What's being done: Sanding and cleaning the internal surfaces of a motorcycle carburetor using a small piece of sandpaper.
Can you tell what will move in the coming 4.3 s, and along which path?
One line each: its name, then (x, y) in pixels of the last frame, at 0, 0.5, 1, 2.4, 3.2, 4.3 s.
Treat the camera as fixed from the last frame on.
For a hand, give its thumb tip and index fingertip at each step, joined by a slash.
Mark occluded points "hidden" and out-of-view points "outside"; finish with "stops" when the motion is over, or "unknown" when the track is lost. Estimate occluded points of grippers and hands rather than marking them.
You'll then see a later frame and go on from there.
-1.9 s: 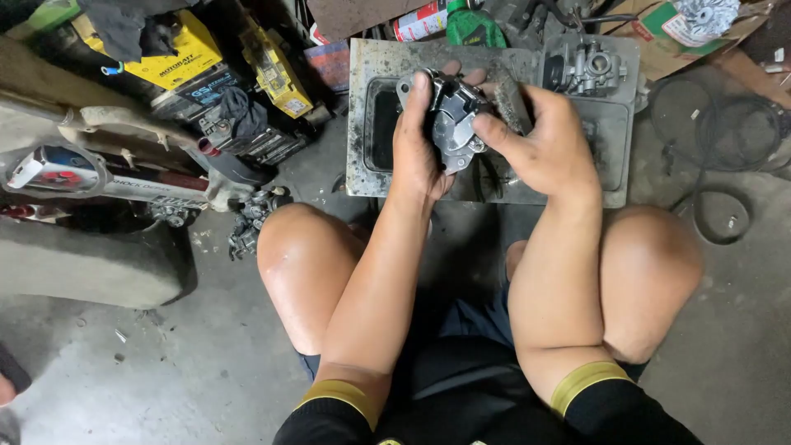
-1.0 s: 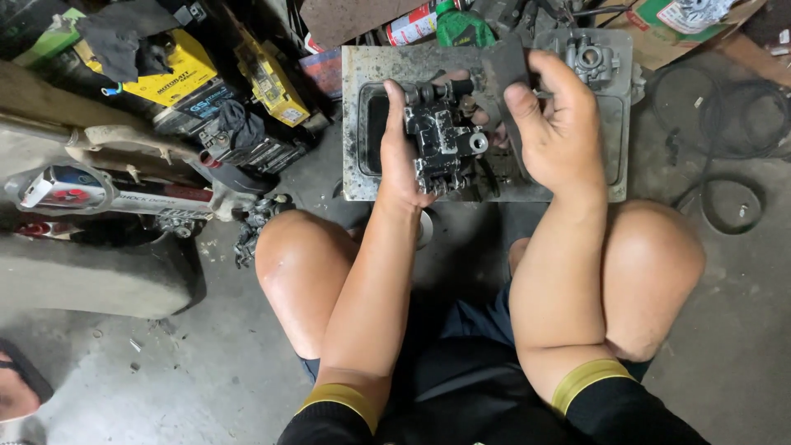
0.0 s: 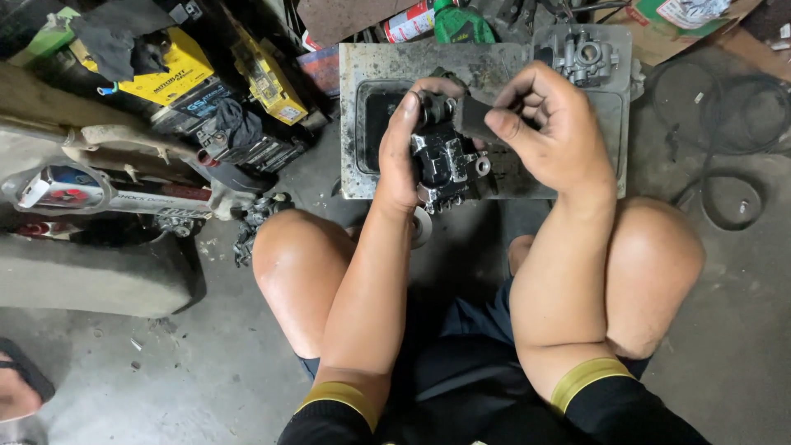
dark flat wire brush: (492, 121) (499, 131) (497, 136) (491, 141) (496, 141) (493, 134)
left hand: (411, 98)/(455, 91) (429, 103)/(464, 109) (433, 109)/(464, 114) (417, 103)/(458, 109) (422, 106)/(462, 112) (429, 105)/(460, 113)
right hand: (491, 121)/(506, 107) (494, 133)/(519, 125) (489, 139)/(516, 130) (478, 143)/(508, 129) (486, 137)/(513, 127) (483, 126)/(512, 121)

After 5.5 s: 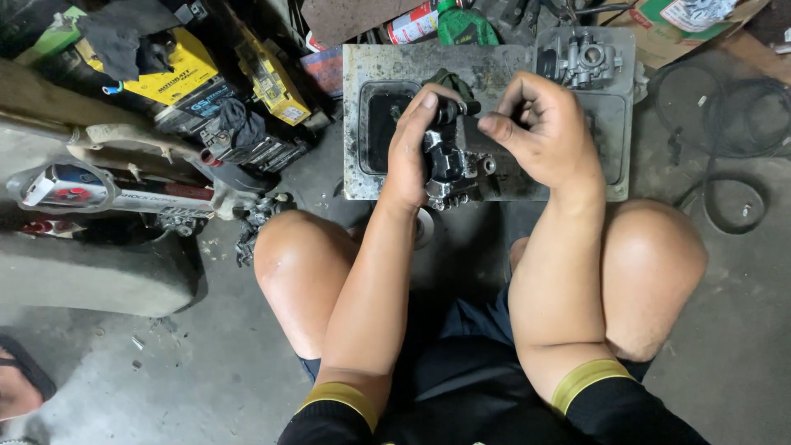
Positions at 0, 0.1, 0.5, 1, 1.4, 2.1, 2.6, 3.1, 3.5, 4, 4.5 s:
dark flat wire brush: (491, 133) (492, 128) (491, 124) (492, 128) (494, 129) (498, 125) (495, 128) (498, 121) (496, 120) (490, 134) (498, 115)
left hand: (429, 101)/(459, 111) (424, 100)/(455, 107) (421, 100)/(453, 105) (412, 100)/(450, 104) (404, 96)/(448, 102) (413, 94)/(451, 99) (422, 101)/(458, 106) (418, 99)/(451, 106) (418, 100)/(451, 106) (431, 107)/(460, 112) (420, 100)/(454, 105)
right hand: (478, 126)/(506, 122) (480, 119)/(511, 121) (480, 116)/(516, 118) (480, 118)/(513, 118) (485, 119)/(516, 119) (488, 116)/(525, 115) (486, 119)/(520, 119) (488, 113)/(527, 116) (486, 111)/(520, 116) (476, 125)/(509, 125) (490, 104)/(520, 111)

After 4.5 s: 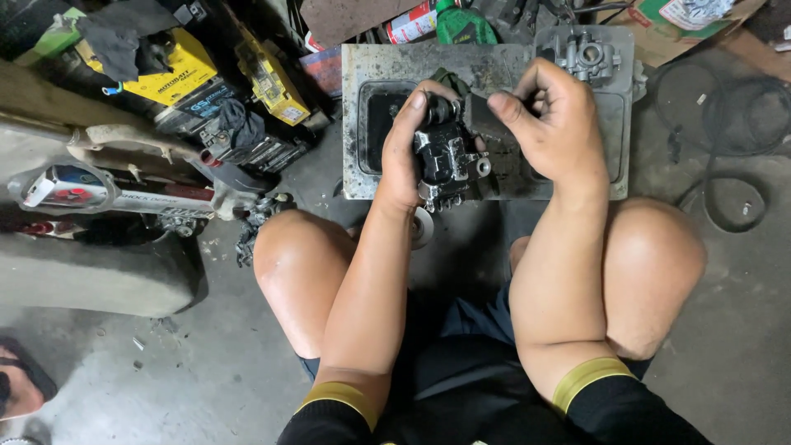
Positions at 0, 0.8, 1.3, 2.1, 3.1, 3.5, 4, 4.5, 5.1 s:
left hand: (419, 99)/(453, 104) (433, 106)/(460, 115) (421, 99)/(453, 107) (426, 103)/(457, 107) (428, 104)/(458, 110) (428, 106)/(456, 110) (437, 107)/(461, 112) stops
right hand: (490, 102)/(520, 110) (478, 113)/(511, 118) (487, 103)/(517, 112) (491, 101)/(521, 109) (490, 101)/(517, 110) (483, 109)/(511, 116) stops

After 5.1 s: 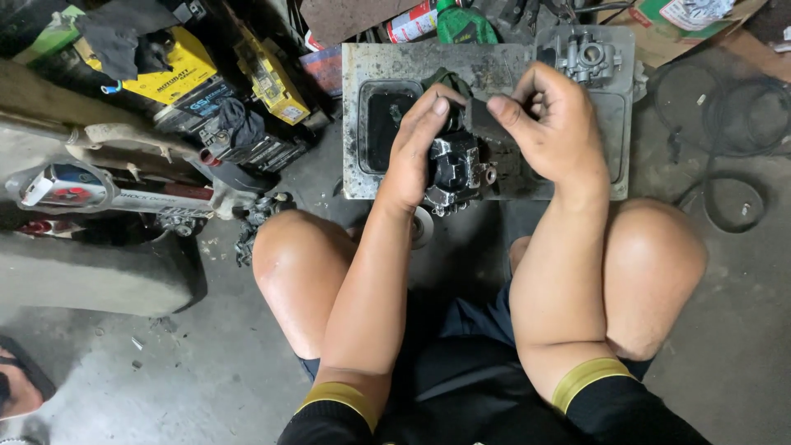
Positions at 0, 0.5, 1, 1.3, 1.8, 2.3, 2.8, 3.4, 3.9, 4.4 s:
black and silver metal caliper-like part: (454, 158) (455, 158) (448, 156) (450, 154) (438, 142) (423, 134) (412, 128) (413, 128) (414, 129) (430, 131)
dark flat wire brush: (498, 119) (499, 112) (497, 117) (495, 121) (487, 130) (487, 130) (484, 125) (463, 136) (493, 109) (497, 128)
left hand: (441, 107)/(464, 114) (440, 102)/(463, 115) (428, 101)/(459, 110) (430, 102)/(459, 109) (403, 91)/(435, 99) (371, 88)/(413, 85) (361, 89)/(404, 84) (366, 97)/(400, 84) (364, 97)/(406, 86) (393, 81)/(443, 88)
right hand: (488, 105)/(519, 113) (491, 95)/(519, 106) (490, 100)/(517, 110) (487, 107)/(515, 114) (475, 115)/(510, 123) (474, 113)/(509, 119) (474, 109)/(513, 115) (447, 120)/(483, 122) (492, 88)/(523, 103) (485, 108)/(511, 113)

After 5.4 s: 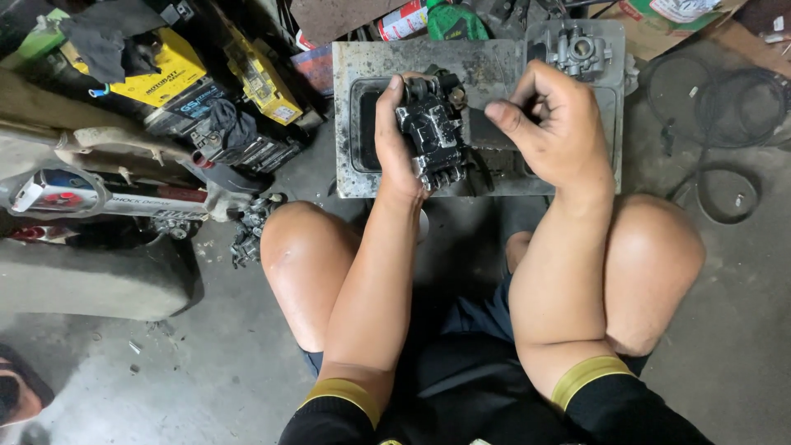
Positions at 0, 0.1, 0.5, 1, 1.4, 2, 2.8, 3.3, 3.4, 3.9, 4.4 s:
black and silver metal caliper-like part: (431, 132) (431, 132) (443, 132) (446, 129) (449, 132) (455, 137) (429, 140) (428, 141) (427, 137) (429, 134) (420, 129)
dark flat wire brush: (497, 125) (496, 123) (492, 118) (485, 100) (484, 99) (482, 101) (510, 76) (487, 112) (481, 112) (461, 117) (459, 109)
left hand: (390, 86)/(421, 81) (387, 85)/(421, 82) (407, 89)/(431, 97) (403, 97)/(424, 93) (412, 100)/(422, 95) (420, 107)/(426, 99) (375, 110)/(408, 91) (374, 111)/(411, 95) (375, 109)/(410, 93) (388, 99)/(418, 94) (367, 96)/(397, 87)
right hand: (486, 109)/(521, 116) (489, 108)/(521, 116) (489, 99)/(523, 114) (491, 75)/(523, 104) (493, 76)/(521, 108) (492, 76)/(520, 110) (511, 117)/(519, 60) (497, 151)/(492, 90) (496, 148)/(489, 96) (470, 151)/(459, 99) (469, 145)/(459, 94)

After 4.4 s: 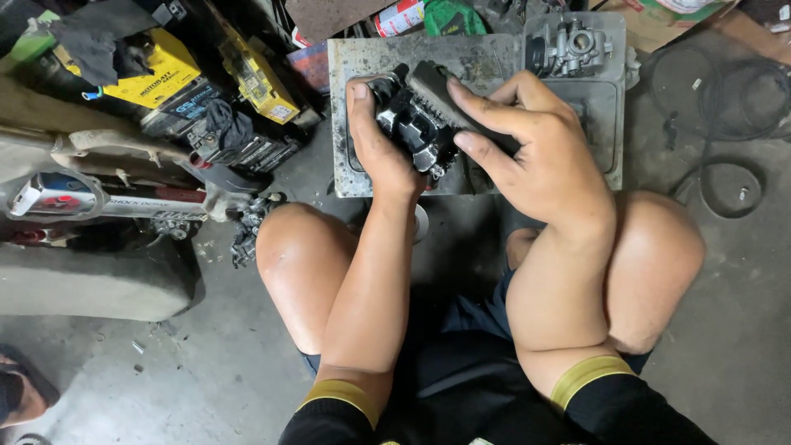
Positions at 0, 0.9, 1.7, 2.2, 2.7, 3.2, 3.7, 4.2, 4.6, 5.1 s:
black and silver metal caliper-like part: (414, 127) (416, 128) (424, 129) (427, 149) (428, 159) (407, 132) (415, 134) (419, 130) (417, 126) (411, 121)
dark flat wire brush: (452, 106) (460, 112) (464, 115) (507, 62) (504, 76) (457, 130) (448, 115) (453, 97) (456, 97) (461, 105)
left hand: (358, 94)/(389, 84) (360, 93)/(393, 89) (372, 95)/(403, 91) (375, 111)/(411, 96) (378, 123)/(422, 106) (355, 98)/(392, 89) (366, 97)/(402, 91) (364, 93)/(399, 91) (360, 92)/(391, 85) (350, 92)/(372, 74)
right hand: (464, 143)/(452, 91) (475, 149)/(459, 101) (481, 155)/(464, 104) (511, 106)/(525, 35) (507, 120)/(519, 45) (480, 165)/(458, 112) (471, 152)/(451, 97) (469, 134)/(451, 83) (476, 135)/(456, 86) (479, 139)/(459, 94)

